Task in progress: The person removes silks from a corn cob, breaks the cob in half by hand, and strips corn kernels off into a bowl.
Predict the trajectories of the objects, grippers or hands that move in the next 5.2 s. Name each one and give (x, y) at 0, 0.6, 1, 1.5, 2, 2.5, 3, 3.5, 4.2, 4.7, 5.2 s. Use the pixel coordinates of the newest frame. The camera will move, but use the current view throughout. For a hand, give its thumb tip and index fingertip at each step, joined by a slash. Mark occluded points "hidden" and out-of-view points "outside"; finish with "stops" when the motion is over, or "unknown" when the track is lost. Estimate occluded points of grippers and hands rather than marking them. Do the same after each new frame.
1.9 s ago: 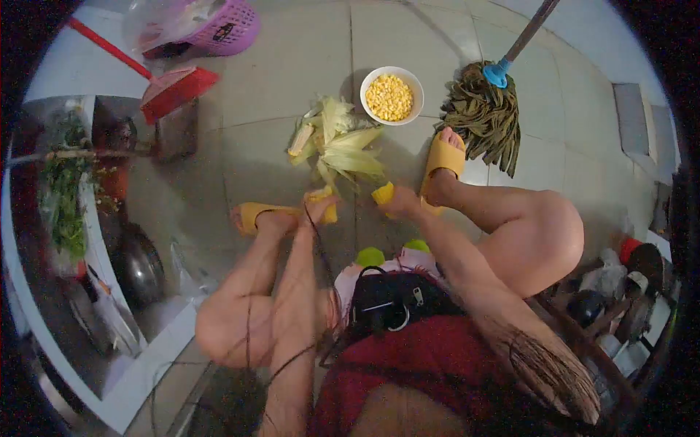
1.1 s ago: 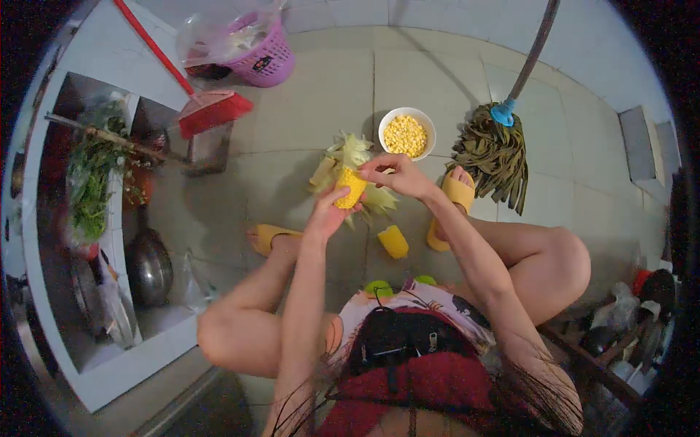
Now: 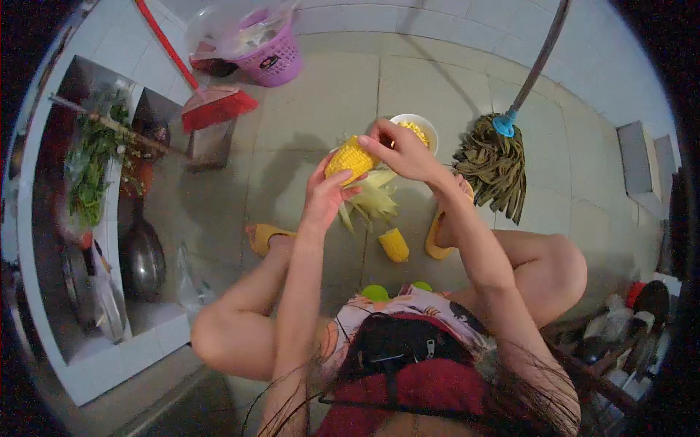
yellow corn cob half: (349, 162) (389, 128) (390, 139) (398, 139) (398, 141) (393, 134) (412, 110) (440, 108) (448, 122) (447, 122) (432, 113)
left hand: (346, 169)/(345, 151) (382, 128)/(386, 125) (385, 138)/(386, 142) (396, 140)/(392, 139) (397, 143)/(392, 139) (386, 134)/(390, 136) (410, 120)/(383, 100) (383, 434)/(390, 431) (329, 383)/(336, 375) (316, 360)/(327, 344) (389, 152)/(366, 128)
right hand: (364, 142)/(375, 146) (405, 122)/(410, 120) (404, 128)/(406, 134) (412, 127)/(419, 137) (413, 131)/(416, 139) (414, 121)/(418, 117) (414, 105)/(404, 113) (443, 106)/(432, 114) (450, 114)/(441, 121) (446, 114)/(436, 122) (433, 126)/(427, 113)

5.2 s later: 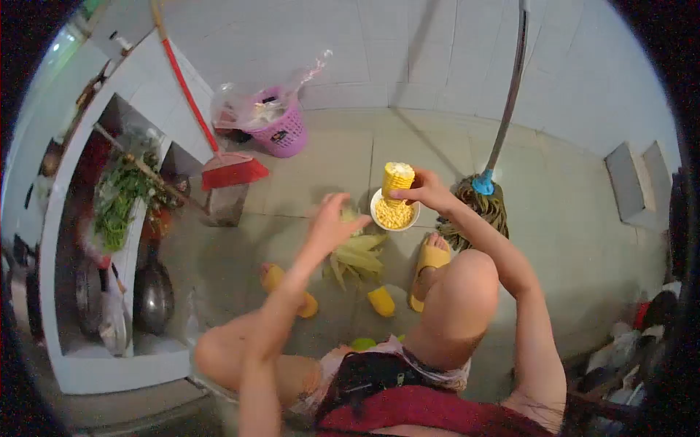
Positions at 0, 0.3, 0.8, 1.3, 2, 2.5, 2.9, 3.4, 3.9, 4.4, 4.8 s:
yellow corn cob half: (397, 184) (386, 193) (381, 207) (381, 203) (384, 206) (386, 206) (386, 205) (386, 208) (387, 212) (386, 205) (386, 206)
left hand: (363, 217)/(347, 199) (400, 204)/(383, 185) (391, 218)/(382, 202) (390, 210)/(381, 194) (387, 218)/(380, 197) (392, 212)/(384, 194) (391, 218)/(383, 200) (392, 219)/(384, 202) (394, 219)/(386, 210) stops
right hand: (395, 194)/(395, 183) (386, 205)/(388, 185) (386, 202)/(392, 204) (396, 191)/(404, 200) (391, 197)/(394, 201) (398, 192)/(401, 205) (395, 192)/(399, 198) (395, 199)/(397, 205) (398, 195)/(403, 204) (394, 200)/(399, 202) (395, 199)/(397, 201)

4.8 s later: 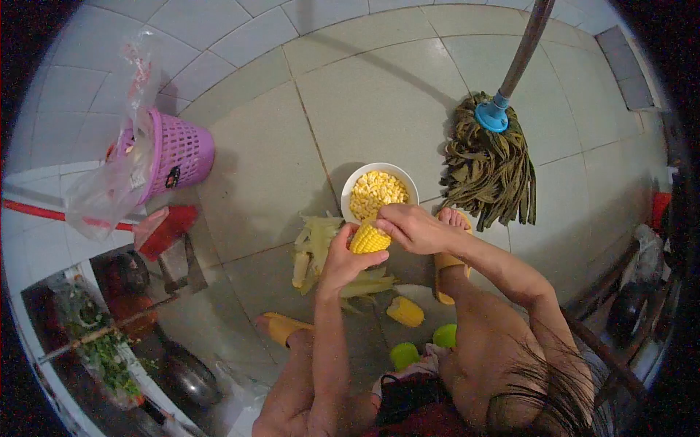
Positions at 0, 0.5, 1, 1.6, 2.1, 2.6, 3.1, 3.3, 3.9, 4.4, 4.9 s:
left hand: (386, 251)/(370, 230) (377, 244)/(371, 227) (380, 245)/(362, 224) (377, 240)/(360, 226) (373, 238)/(360, 226) (368, 234)/(365, 226) (363, 232)/(367, 227) (361, 231)/(363, 225) (356, 226)/(364, 222) (367, 229)/(367, 224) (365, 229)/(366, 224)
right hand: (381, 226)/(385, 223) (382, 228)/(395, 224) (386, 217)/(392, 215) (384, 211)/(390, 211) (383, 201)/(387, 210) (383, 214)/(393, 213) (385, 195)/(390, 212) (385, 197)/(393, 213) (388, 196)/(391, 206) (383, 214)/(394, 213) (385, 206)/(391, 208)

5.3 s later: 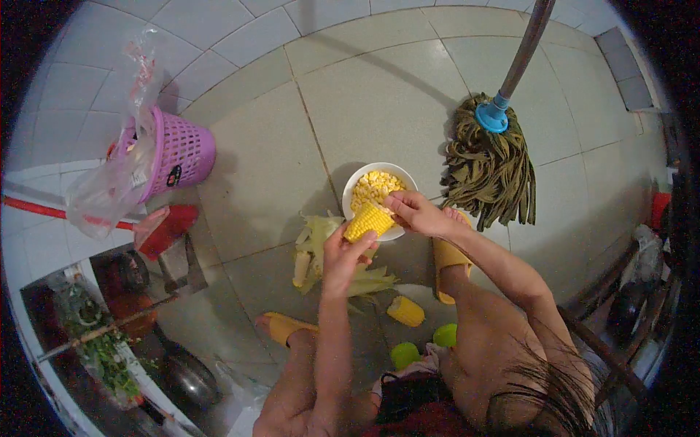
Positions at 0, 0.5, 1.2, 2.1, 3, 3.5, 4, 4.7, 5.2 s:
left hand: (371, 231)/(366, 222) (370, 232)/(362, 222) (375, 233)/(359, 217) (379, 238)/(358, 209) (376, 236)/(355, 210) (380, 238)/(359, 211) (380, 237)/(359, 213) stops
right hand: (385, 199)/(391, 215) (390, 193)/(401, 210) (384, 209)/(389, 210) (384, 212)/(379, 205) (385, 201)/(378, 204) (386, 208)/(388, 214) (382, 211)/(378, 208) (388, 197)/(384, 213) (385, 215)/(382, 215)

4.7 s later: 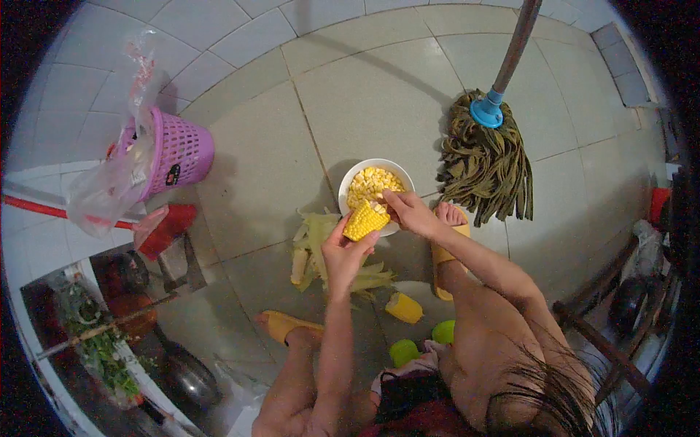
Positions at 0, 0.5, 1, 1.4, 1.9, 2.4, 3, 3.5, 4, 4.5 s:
right hand: (383, 192)/(380, 209) (380, 209)/(377, 210) (381, 205)/(380, 210) (381, 208)/(375, 207) (381, 207)/(380, 214) (383, 211)/(375, 209) (384, 201)/(380, 212) (384, 199)/(380, 211) (380, 210)/(382, 207) (375, 209)/(373, 209)

